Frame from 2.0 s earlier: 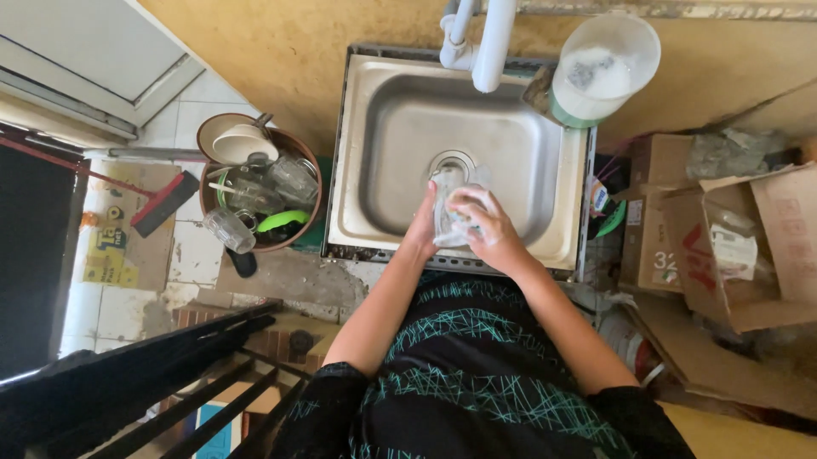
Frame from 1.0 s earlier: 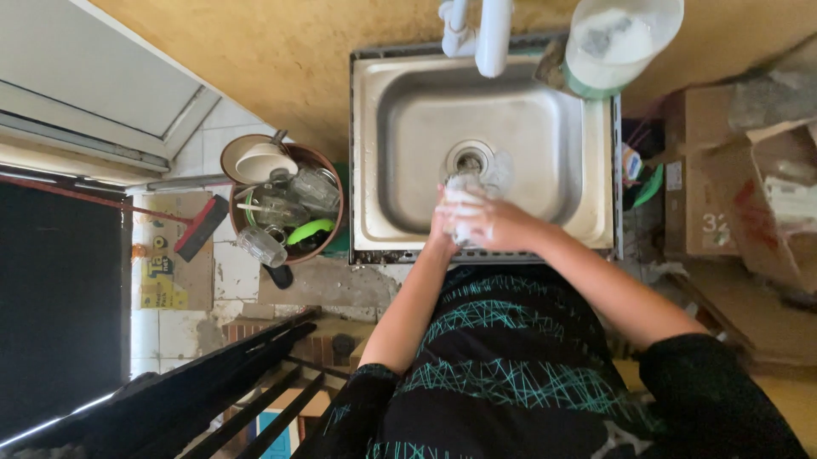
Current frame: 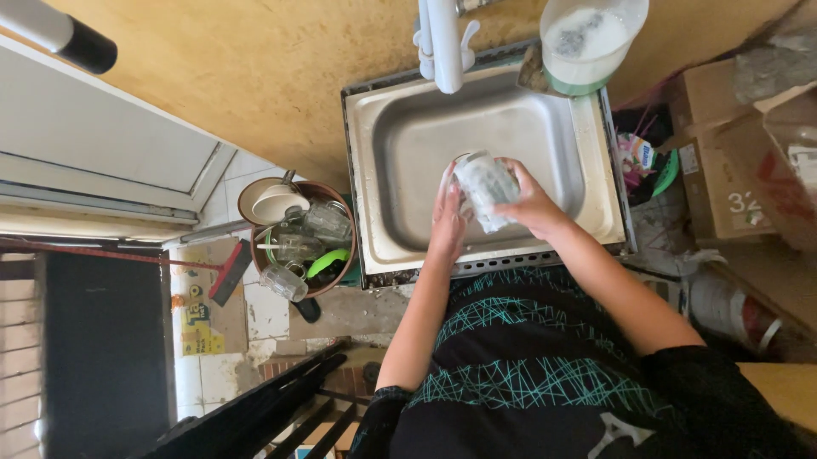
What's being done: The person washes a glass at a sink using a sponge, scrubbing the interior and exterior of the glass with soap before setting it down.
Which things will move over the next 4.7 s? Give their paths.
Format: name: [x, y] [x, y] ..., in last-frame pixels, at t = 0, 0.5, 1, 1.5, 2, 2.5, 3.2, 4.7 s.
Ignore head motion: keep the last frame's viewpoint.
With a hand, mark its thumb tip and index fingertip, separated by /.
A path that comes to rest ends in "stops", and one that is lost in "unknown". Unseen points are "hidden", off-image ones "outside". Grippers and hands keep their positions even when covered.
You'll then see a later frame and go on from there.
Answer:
clear glass mug: [485, 191] [472, 204] [462, 201] [464, 197] [460, 197] [454, 199] [442, 221] [450, 232]
yellow and green sponge: hidden hidden [458, 197] hidden hidden hidden [442, 193] [450, 218]
left hand: [456, 182]/[451, 161] [438, 191]/[432, 194] [437, 197]/[438, 206] [431, 190]/[432, 201] [427, 185]/[426, 199] [413, 173]/[439, 170] [410, 196]/[444, 183] [426, 193]/[461, 197]
right hand: [488, 215]/[495, 164] [477, 211]/[473, 186] [481, 229]/[461, 219] [461, 224]/[476, 173] [463, 211]/[468, 168] [457, 236]/[468, 176] [462, 218]/[441, 198] [467, 236]/[453, 226]

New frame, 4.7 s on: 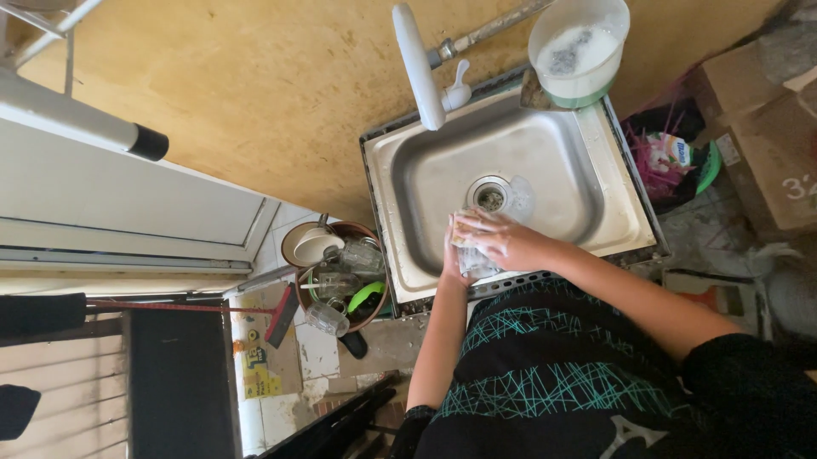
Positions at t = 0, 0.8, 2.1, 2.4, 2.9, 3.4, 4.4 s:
yellow and green sponge: [463, 237] [472, 242] [466, 238] [465, 240] [463, 246] [470, 235] [465, 204]
right hand: [481, 252]/[468, 244] [476, 264]/[471, 249] [477, 262]/[471, 254] [475, 264]/[469, 257] [473, 268]/[468, 261] [476, 257]/[471, 250] [478, 235]/[465, 223]

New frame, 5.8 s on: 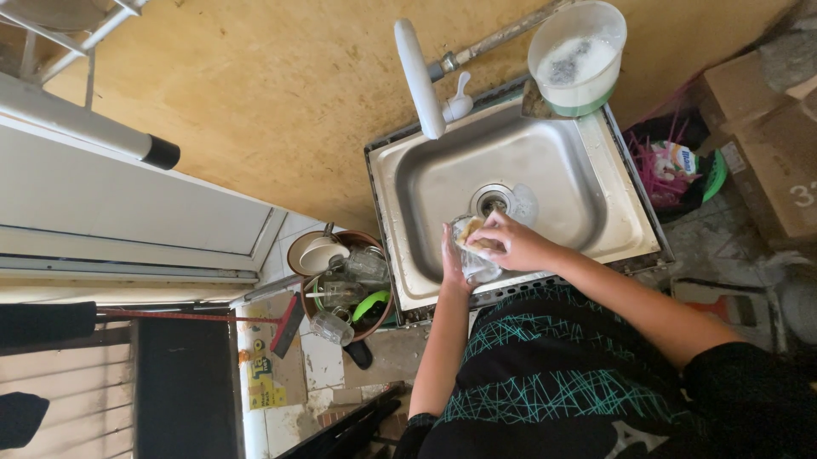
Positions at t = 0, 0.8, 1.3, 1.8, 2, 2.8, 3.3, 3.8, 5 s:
clear glass mug: [475, 250] [471, 248] [470, 249] [472, 247] [471, 247] [476, 239] [474, 227] [470, 234] [483, 251]
yellow and green sponge: [479, 235] [468, 237] [466, 230] [467, 226] [461, 249] [470, 222] [491, 203] [488, 212] [476, 228]
left hand: [445, 225]/[479, 223] [444, 228]/[481, 229] [440, 224]/[479, 223] [441, 223]/[481, 222] [441, 220]/[480, 221] [441, 218]/[474, 213] [453, 230]/[460, 229] [451, 224]/[465, 211] [461, 216]/[493, 218]
right hand: [483, 257]/[475, 247] [481, 259]/[471, 256] [476, 251]/[467, 249] [480, 251]/[473, 251] [481, 267]/[473, 267] [502, 245]/[475, 237] [502, 238]/[489, 210] [492, 242]/[485, 214] [484, 251]/[478, 245]

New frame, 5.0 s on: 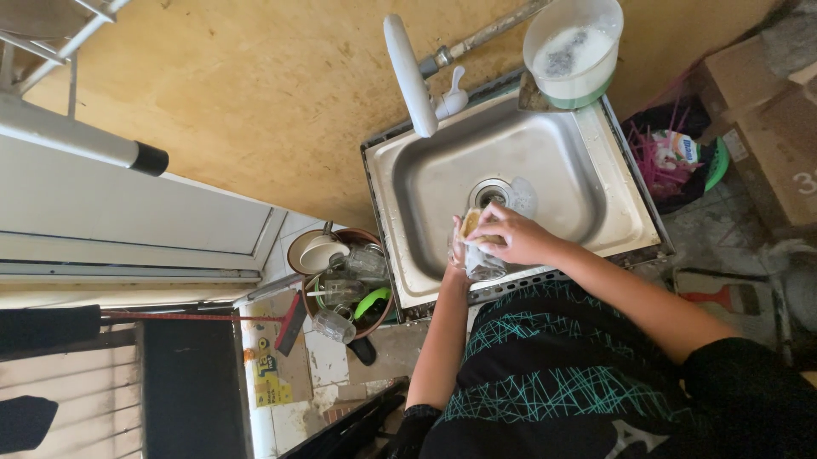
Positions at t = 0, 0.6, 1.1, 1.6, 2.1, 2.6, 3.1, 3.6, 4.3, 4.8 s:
yellow and green sponge: [475, 224] [480, 221] [473, 239] [480, 236] [490, 218] [502, 205] [484, 232] [491, 250] [497, 246] [496, 239]
left hand: [460, 213]/[492, 214] [458, 211]/[496, 215] [459, 208]/[481, 222] [456, 206]/[484, 217] [456, 213]/[492, 219] [460, 208]/[501, 223] [455, 210]/[484, 221] [460, 204]/[475, 217] [448, 211]/[487, 219] [444, 215]/[489, 220]
right hand: [483, 248]/[477, 242] [487, 245]/[478, 239] [484, 258]/[475, 260] [490, 258]/[477, 248] [487, 238]/[476, 220] [498, 223]/[498, 187] [491, 248]/[481, 241] [495, 268]/[480, 259] [499, 265]/[483, 251] [497, 256]/[485, 240]

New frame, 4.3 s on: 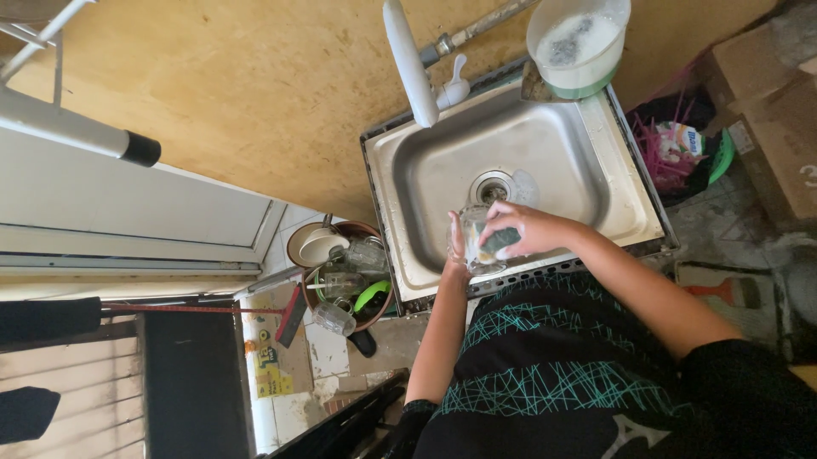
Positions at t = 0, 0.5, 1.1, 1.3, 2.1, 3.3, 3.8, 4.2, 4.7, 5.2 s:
yellow and green sponge: [499, 238] [498, 231] [485, 225] [491, 222] [464, 205] [458, 204] [458, 205] [459, 199] [502, 202] [480, 226]
left hand: [450, 203]/[488, 212] [445, 206]/[491, 212] [446, 206]/[490, 206] [467, 197]/[503, 209] [452, 204]/[472, 205] [446, 225]/[451, 223] [441, 206]/[454, 205] [450, 234]/[443, 230] [441, 207]/[492, 208] [447, 208]/[482, 208]
right hand: [501, 258]/[485, 243] [499, 249]/[487, 232] [502, 249]/[478, 236] [506, 232]/[479, 215] [452, 208]/[450, 216] [439, 200]/[447, 225] [439, 212]/[442, 226] [438, 209]/[436, 216] [499, 207]/[490, 185] [479, 225]/[480, 219]

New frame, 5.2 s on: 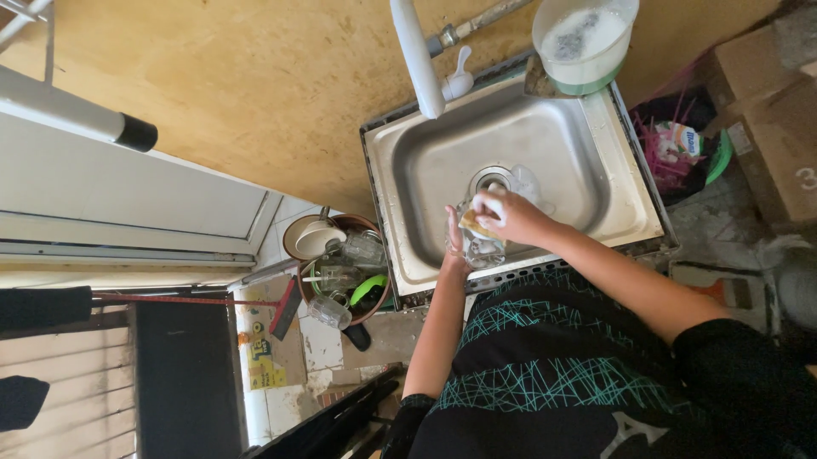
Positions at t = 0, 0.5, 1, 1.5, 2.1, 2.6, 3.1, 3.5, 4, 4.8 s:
clear glass mug: [481, 236] [483, 236] [478, 230] [482, 235] [481, 236] [479, 231] [483, 235] [477, 232] [470, 226] [461, 228]
yellow and green sponge: [479, 222] [473, 205] [485, 231] [482, 199] [471, 209] [478, 234] [473, 207] [487, 204] [476, 198] [488, 232]
left hand: [445, 203]/[480, 204] [449, 199]/[487, 190] [481, 233]/[459, 216] [450, 197]/[477, 200] [447, 198]/[456, 201] [452, 192]/[480, 202] [459, 193]/[473, 206] [448, 200]/[458, 206] [433, 228]/[456, 225] [414, 204]/[440, 198]
right hand: [478, 221]/[479, 215] [485, 223]/[473, 211] [493, 250]/[469, 226] [479, 214]/[477, 201] [470, 227]/[465, 223] [480, 249]/[483, 232] [472, 228]/[467, 206] [486, 222]/[481, 199] [475, 221]/[473, 199] [474, 224]/[492, 230]

